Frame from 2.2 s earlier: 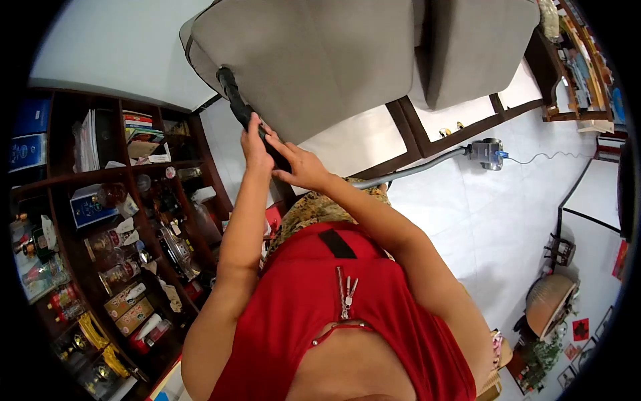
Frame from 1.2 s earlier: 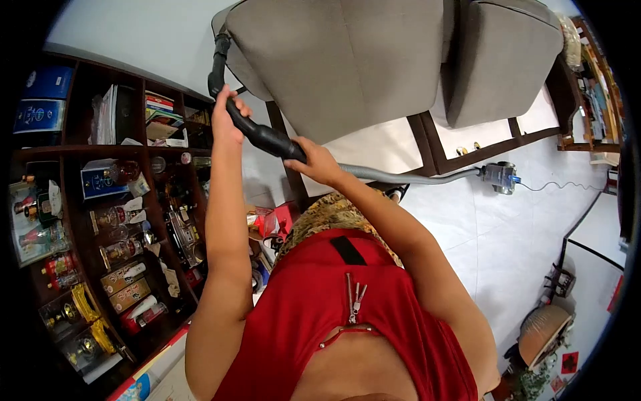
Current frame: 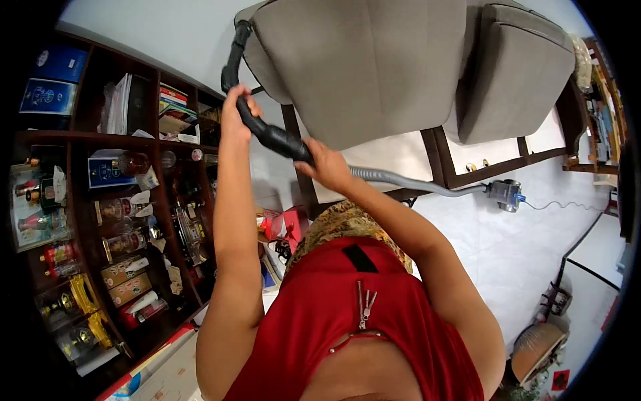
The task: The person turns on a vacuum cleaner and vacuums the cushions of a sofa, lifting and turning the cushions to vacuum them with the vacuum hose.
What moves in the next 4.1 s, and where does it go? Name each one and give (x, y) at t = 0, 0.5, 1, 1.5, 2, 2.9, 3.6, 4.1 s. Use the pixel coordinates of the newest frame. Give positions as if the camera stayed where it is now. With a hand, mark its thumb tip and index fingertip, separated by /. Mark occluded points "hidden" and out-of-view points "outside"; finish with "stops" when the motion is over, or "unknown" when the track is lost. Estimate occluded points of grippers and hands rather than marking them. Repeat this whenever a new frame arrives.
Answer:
vacuum hose with black handle and brush nozzle: (251, 122) (262, 123) (297, 171) (293, 161) (323, 181) (362, 172) (348, 126) (389, 116)
left hand: (241, 86)/(245, 94) (256, 90)/(261, 98) (289, 143)/(292, 150) (286, 133)/(288, 141) (319, 160)/(317, 166) (354, 147)/(353, 152) (345, 98)/(341, 104) (403, 101)/(394, 105)
right hand: (297, 165)/(306, 140) (306, 167)/(316, 146) (332, 204)/(343, 190) (328, 197)/(338, 181) (352, 221)/(361, 204) (378, 209)/(385, 197) (372, 177)/(380, 161) (389, 190)/(403, 174)

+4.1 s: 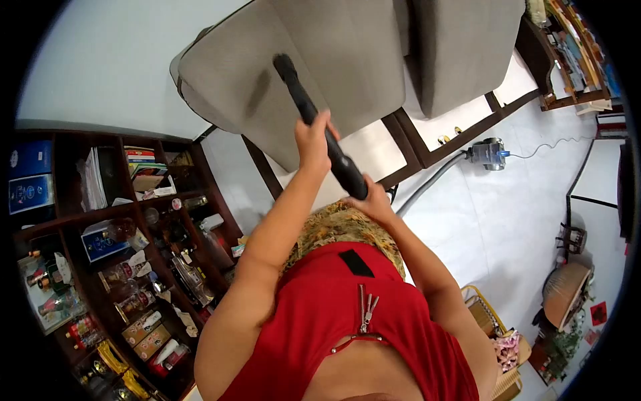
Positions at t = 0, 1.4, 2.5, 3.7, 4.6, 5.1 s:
vacuum hose with black handle and brush nozzle: (320, 128) (378, 127) (413, 82) (389, 100) (363, 98) (418, 33)
left hand: (326, 111)/(319, 117) (372, 104)/(368, 110) (423, 67)/(415, 71) (395, 80)/(389, 88) (364, 76)/(359, 83) (430, 18)/(421, 26)
right hand: (344, 200)/(356, 178) (405, 176)/(409, 163) (430, 141)/(430, 132) (415, 160)/(417, 149) (389, 157)/(395, 146) (419, 91)/(440, 62)

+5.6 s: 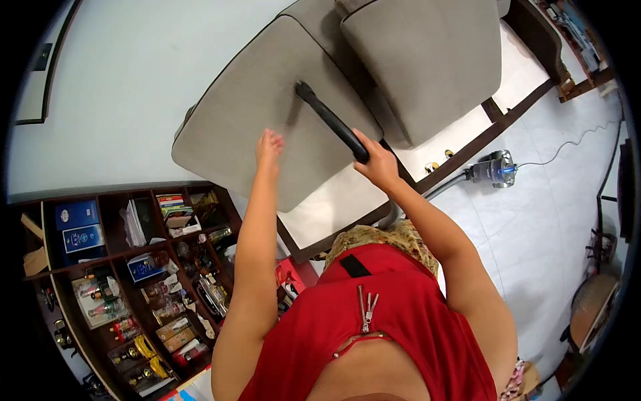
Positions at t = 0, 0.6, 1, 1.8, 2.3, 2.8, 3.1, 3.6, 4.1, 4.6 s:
vacuum hose with black handle and brush nozzle: (337, 124) (337, 40) (371, 97) (369, 128) (377, 71) (402, 101) (277, 189) (345, 134) (206, 275) (312, 288)
grey sofa seat cushion with dark piping: (278, 116) (278, 116) (278, 116) (283, 116) (283, 118) (289, 134) (287, 142) (296, 148) (300, 154) (311, 167)
left hand: (266, 129)/(274, 131) (256, 134)/(253, 134) (243, 91)/(228, 84) (243, 55)/(234, 55) (248, 66)/(234, 66) (233, 99)/(233, 92) (228, 146)/(213, 136) (213, 202)/(194, 187) (203, 233)/(184, 216) (223, 259)/(199, 247)
right hand: (358, 162)/(356, 130) (347, 81)/(356, 47) (381, 140)/(390, 109) (381, 166)/(386, 136) (392, 134)/(405, 94) (438, 211)/(452, 155) (366, 265)/(327, 201) (450, 282)/(438, 185) (261, 325)/(211, 287) (390, 378)/(364, 345)

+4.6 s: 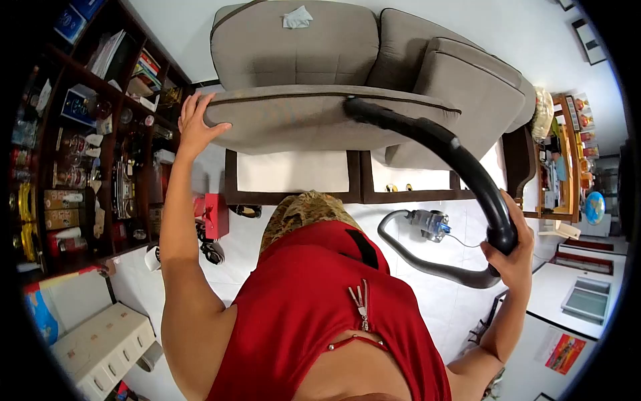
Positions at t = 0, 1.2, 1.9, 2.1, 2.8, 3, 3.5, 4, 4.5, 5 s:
vacuum hose with black handle and brush nozzle: (456, 155) (429, 193) (321, 169) (363, 179) (244, 176) (316, 178) (249, 185) (429, 212) (513, 221) (447, 229)
grey sofa seat cushion with dark piping: (320, 120) (300, 162) (293, 163) (294, 161) (294, 168) (294, 164) (293, 168) (309, 167) (327, 157) (319, 152)
left hand: (225, 126)/(213, 95) (219, 178)/(186, 145) (214, 177)/(191, 153) (214, 176)/(190, 151) (215, 180)/(192, 156) (215, 181)/(192, 156) (217, 183)/(191, 157) (213, 179)/(210, 160) (216, 170)/(215, 149) (248, 162)/(234, 129)
right hand: (486, 251)/(500, 193) (466, 300)/(482, 226) (387, 275)/(373, 188) (427, 297)/(429, 213) (319, 265)/(289, 187) (385, 295)/(380, 204) (317, 265)/(294, 195) (448, 311)/(468, 249) (501, 302)/(526, 263) (449, 301)/(473, 260)

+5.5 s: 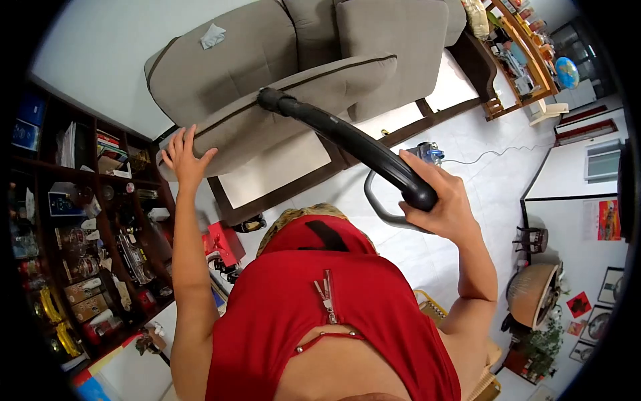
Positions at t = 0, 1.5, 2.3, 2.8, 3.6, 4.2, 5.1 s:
vacuum hose with black handle and brush nozzle: (351, 138) (423, 120) (474, 129) (414, 149) (380, 150) (355, 118) (265, 120)
grey sofa seat cushion with dark piping: (275, 116) (292, 121) (299, 139) (300, 154) (302, 167) (291, 174) (282, 181)
left hand: (214, 151)/(194, 127) (230, 176)/(212, 147) (243, 200)/(228, 172) (255, 215)/(241, 191) (262, 229)/(254, 208) (263, 231)/(269, 222) (266, 235)/(275, 226)
right hand: (410, 201)/(405, 151) (463, 207)/(466, 151) (502, 198)/(505, 152) (472, 209)/(457, 157) (441, 195)/(415, 147) (433, 159)/(410, 108) (338, 146)/(313, 98)

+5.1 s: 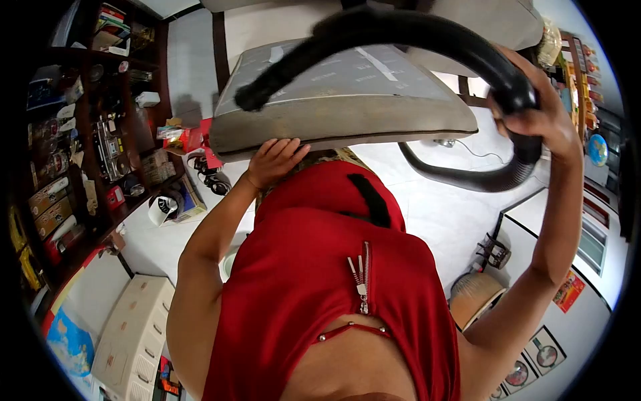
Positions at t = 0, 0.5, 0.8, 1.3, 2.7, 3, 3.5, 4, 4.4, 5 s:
vacuum hose with black handle and brush nozzle: (411, 29) (396, 45) (397, 50) (351, 32) (504, 99) (527, 111) (544, 126) (559, 134) (555, 108) (565, 99)
grey sofa seat cushion with dark piping: (335, 98) (330, 101) (330, 100) (333, 103) (352, 101) (359, 99) (366, 97) (376, 86) (378, 49) (389, 7)
left hand: (292, 155)/(307, 147) (291, 156)/(308, 149) (292, 158)/(308, 151) (295, 165)/(307, 154) (292, 159)/(309, 153) (290, 150)/(308, 147) (286, 149)/(307, 139) (287, 128)/(308, 114) (276, 71)/(299, 49) (287, 6)/outside
right hand: (508, 127)/(478, 47) (484, 112)/(450, 37) (502, 130)/(467, 44) (416, 74)/(380, 28) (539, 155)/(529, 111) (554, 164)/(549, 126) (564, 174)/(562, 144) (574, 189)/(575, 159) (573, 176)/(573, 138) (571, 154)/(570, 133)

